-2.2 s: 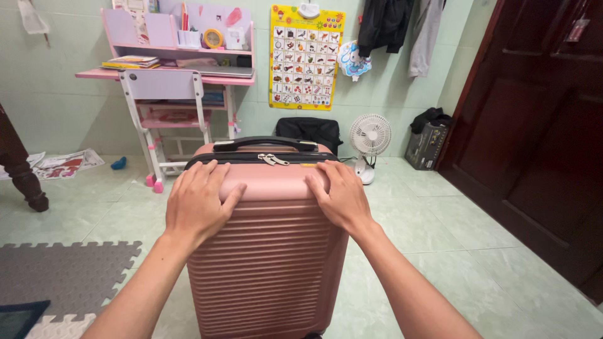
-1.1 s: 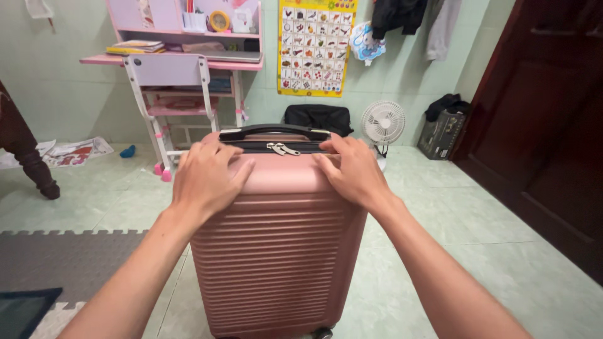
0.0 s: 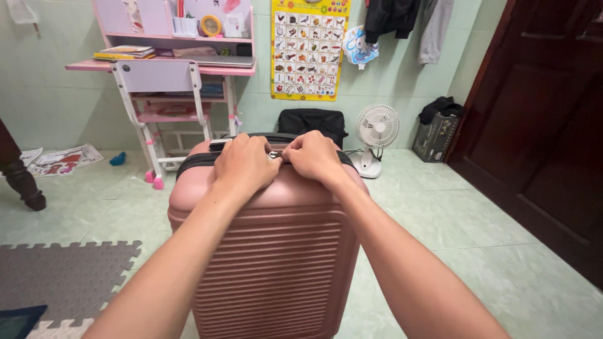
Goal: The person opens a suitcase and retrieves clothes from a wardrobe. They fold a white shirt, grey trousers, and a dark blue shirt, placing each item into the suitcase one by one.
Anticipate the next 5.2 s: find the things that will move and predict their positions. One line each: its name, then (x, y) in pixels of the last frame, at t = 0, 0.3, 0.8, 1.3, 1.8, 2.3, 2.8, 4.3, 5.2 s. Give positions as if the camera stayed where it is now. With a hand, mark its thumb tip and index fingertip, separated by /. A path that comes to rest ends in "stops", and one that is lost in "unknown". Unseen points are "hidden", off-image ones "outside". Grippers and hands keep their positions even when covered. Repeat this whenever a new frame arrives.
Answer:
left hand: (279, 160)/(267, 151) (279, 161)/(268, 152) (262, 158)/(266, 152) (263, 153)/(260, 149) (261, 149)/(263, 141) (281, 154)/(269, 158) (268, 147)/(250, 146) (176, 199)/(178, 209) (229, 150)/(220, 150)
right hand: (287, 155)/(290, 154) (292, 153)/(288, 151) (287, 157)/(289, 155) (288, 153)/(291, 151) (287, 155)/(288, 151) (289, 154)/(288, 151) (286, 153)/(294, 149) (371, 191)/(367, 191) (356, 245)/(343, 247)

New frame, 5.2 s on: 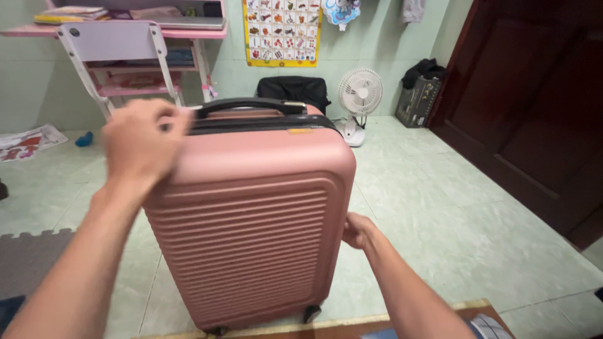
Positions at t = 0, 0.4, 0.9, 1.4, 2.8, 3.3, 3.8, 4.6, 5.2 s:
pink hard-shell suitcase: (251, 215) (250, 215) (250, 216) (251, 204) (232, 256) (230, 261) (225, 267) (227, 269) (232, 268)
left hand: (189, 118)/(179, 119) (308, 170)/(281, 121) (307, 188)/(275, 120) (269, 161)/(225, 94) (134, 290)/(120, 261) (127, 309)/(115, 272) (89, 245)/(120, 252) (112, 238)/(128, 241) (108, 240)/(119, 240)
right hand: (338, 213)/(326, 215) (332, 225)/(327, 230) (329, 227)/(323, 229) (352, 180)/(350, 189) (328, 179)/(338, 181) (348, 213)/(350, 219) (350, 230)/(349, 237) (342, 245)/(339, 252) (338, 260)/(332, 266)

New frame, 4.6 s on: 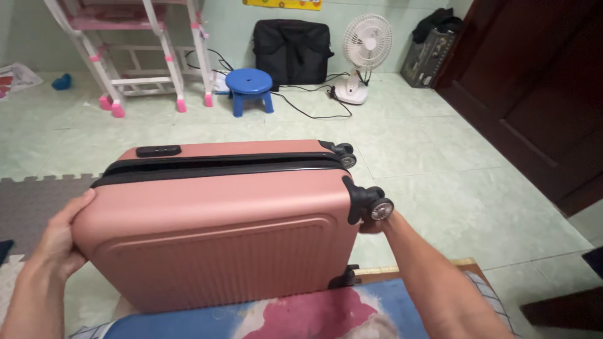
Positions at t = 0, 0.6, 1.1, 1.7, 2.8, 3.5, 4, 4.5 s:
pink hard-shell suitcase: (221, 226) (226, 225) (227, 222) (234, 221) (214, 205) (201, 224) (199, 226) (206, 228)
left hand: (90, 192)/(111, 194) (85, 194)/(100, 194) (85, 200)/(99, 194) (153, 186)/(138, 174) (174, 152)/(142, 139) (172, 160)/(142, 156) (178, 172)/(151, 165) (222, 178)/(200, 169)
right hand: (342, 204)/(338, 211) (337, 219)/(330, 224) (338, 222)/(330, 229) (385, 177)/(379, 172) (347, 141)/(334, 131) (355, 162)/(352, 170) (331, 274)/(325, 266) (336, 270)/(332, 273)

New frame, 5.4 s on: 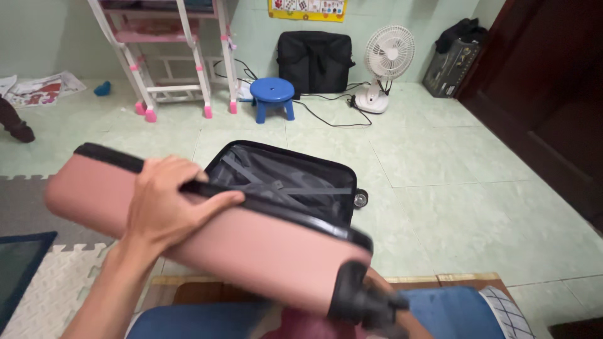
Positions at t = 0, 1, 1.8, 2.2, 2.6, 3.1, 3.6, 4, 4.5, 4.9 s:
pink hard-shell suitcase: (240, 221) (218, 252) (256, 236) (263, 245) (261, 252) (267, 265) (267, 264) (268, 259) stops
left hand: (235, 201)/(199, 191) (102, 326)/(93, 312) (121, 252)/(124, 230) (130, 263)/(129, 238) (121, 283)/(110, 268) (117, 289)/(110, 272) (148, 270)/(133, 244) (308, 276)/(300, 253) (295, 230)/(286, 218) (277, 183)/(265, 185)
right hand: (343, 283)/(335, 286) (347, 241)/(343, 241) (365, 247)/(366, 248) (361, 280)/(364, 278) (354, 299)/(358, 300) (364, 325)/(370, 320) (356, 305)/(359, 301) (303, 242)/(318, 230) (304, 225)/(320, 212) (259, 174)/(263, 181)

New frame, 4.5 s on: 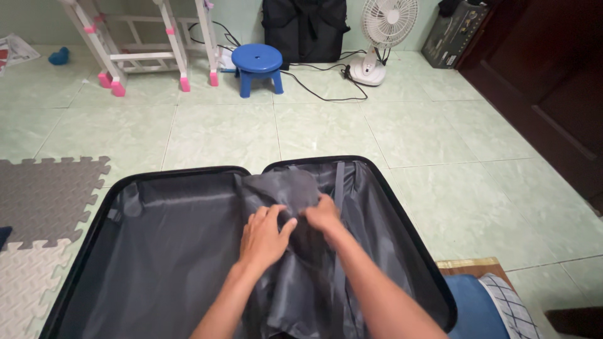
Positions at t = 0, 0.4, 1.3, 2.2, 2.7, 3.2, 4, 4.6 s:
left hand: (294, 222)/(282, 208) (271, 169)/(255, 169) (144, 227)/(141, 229) (241, 204)/(241, 197) (341, 224)/(346, 228) (342, 220)/(345, 225) (346, 221)/(350, 227) (358, 249)/(361, 240)
right hand: (302, 211)/(318, 195) (248, 158)/(253, 165) (313, 182)/(313, 179) (343, 217)/(341, 219) (339, 214)/(343, 216) (339, 212)/(344, 216) (342, 201)/(343, 207) (346, 196)/(347, 201)

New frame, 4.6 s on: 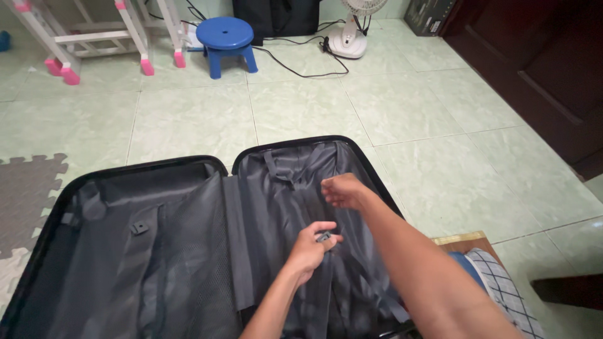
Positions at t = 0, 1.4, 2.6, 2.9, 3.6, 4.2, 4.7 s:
left hand: (336, 239)/(339, 229) (142, 287)/(127, 272) (229, 261)/(225, 240) (199, 261)/(193, 246) (133, 244)/(128, 239) outside outside
right hand: (324, 183)/(325, 188) (222, 266)/(221, 235) (217, 233)/(219, 239) (226, 245)/(234, 238) (254, 199)/(262, 196) (233, 267)/(240, 251) outside

